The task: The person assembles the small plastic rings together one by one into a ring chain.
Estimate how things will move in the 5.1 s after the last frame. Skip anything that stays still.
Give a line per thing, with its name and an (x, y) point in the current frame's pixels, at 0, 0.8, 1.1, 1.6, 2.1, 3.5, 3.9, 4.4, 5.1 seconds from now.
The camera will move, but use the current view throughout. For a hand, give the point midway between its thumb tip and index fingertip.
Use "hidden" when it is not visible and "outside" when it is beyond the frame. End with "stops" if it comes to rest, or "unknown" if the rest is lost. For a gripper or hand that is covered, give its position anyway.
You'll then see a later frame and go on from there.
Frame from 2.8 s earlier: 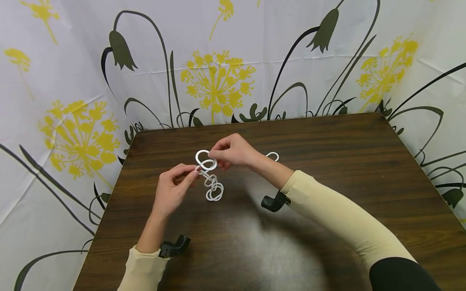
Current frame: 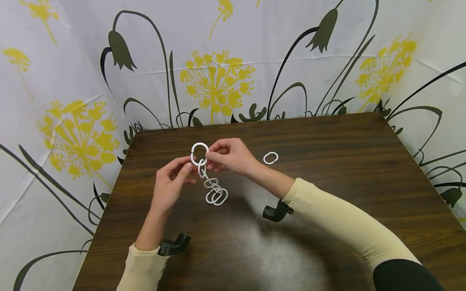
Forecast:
white plastic ring: hidden hidden (234, 153) (234, 153) (236, 155) (232, 146) (225, 137) (216, 136) (205, 146)
right hand: (199, 156) (212, 150) (229, 145) (236, 157) (231, 163) (225, 147) (219, 137) (212, 133) (202, 142)

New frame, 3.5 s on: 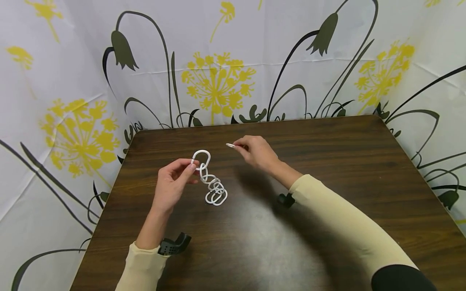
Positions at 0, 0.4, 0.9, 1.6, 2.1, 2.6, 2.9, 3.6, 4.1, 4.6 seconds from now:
white plastic ring: (233, 146) (226, 138) (217, 136) (207, 145) (202, 150) (203, 154) (204, 155) (205, 157) (207, 158) (210, 156)
right hand: (225, 147) (219, 137) (213, 134) (203, 142) (197, 145) (197, 149) (199, 150) (200, 152) (201, 154) (204, 150)

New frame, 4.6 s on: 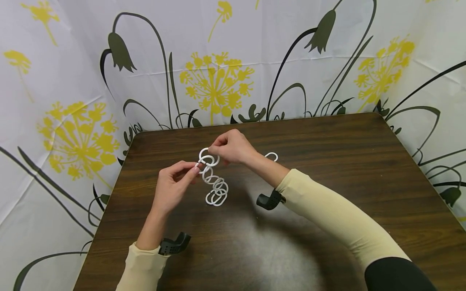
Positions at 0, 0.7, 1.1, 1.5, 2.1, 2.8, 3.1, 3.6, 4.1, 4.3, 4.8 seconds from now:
white plastic ring: (209, 157) (204, 147) (202, 147) (203, 150) (204, 154) (205, 158) stops
white plastic ring: (270, 158) (270, 158) (270, 158) (270, 158) (270, 158) (270, 158) (269, 159) (273, 162) (268, 162) (263, 159) (236, 144)
left hand: (191, 167) (190, 168) (189, 163) (190, 157) (192, 159) (191, 162) stops
right hand: (203, 151) (202, 146) (201, 148) (202, 151) (207, 157) (254, 154) (257, 154) (260, 159) (258, 157) (252, 154) (231, 142)

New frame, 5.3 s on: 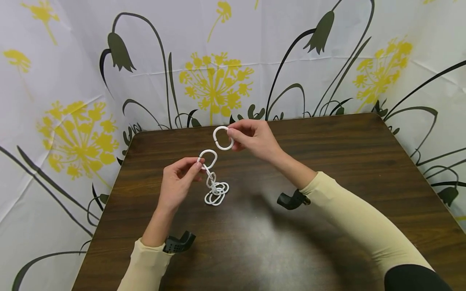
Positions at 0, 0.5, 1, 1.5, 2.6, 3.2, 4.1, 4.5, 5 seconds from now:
white plastic ring chain: (213, 183) (213, 182) (214, 183) (214, 183) (221, 172) (232, 176) (238, 174) (246, 182) (245, 181)
white plastic ring: (208, 172) (209, 172) (211, 173) (212, 175) (223, 167) (234, 166) (244, 163) (254, 163) (257, 162)
white plastic ring: (208, 159) (209, 160) (211, 162) (213, 163) (220, 159) (235, 156) (248, 153) (256, 151) (260, 151)
white plastic ring: (223, 138) (208, 150) (209, 154) (212, 156) (218, 141) (233, 144) (250, 137) (259, 134) (263, 137)
left hand: (194, 162) (194, 162) (196, 164) (196, 165) (201, 172) (204, 205) (211, 205) (203, 209) (200, 203)
right hand: (219, 134) (203, 145) (203, 149) (205, 151) (214, 140) (231, 138) (247, 134) (255, 133) (258, 134)

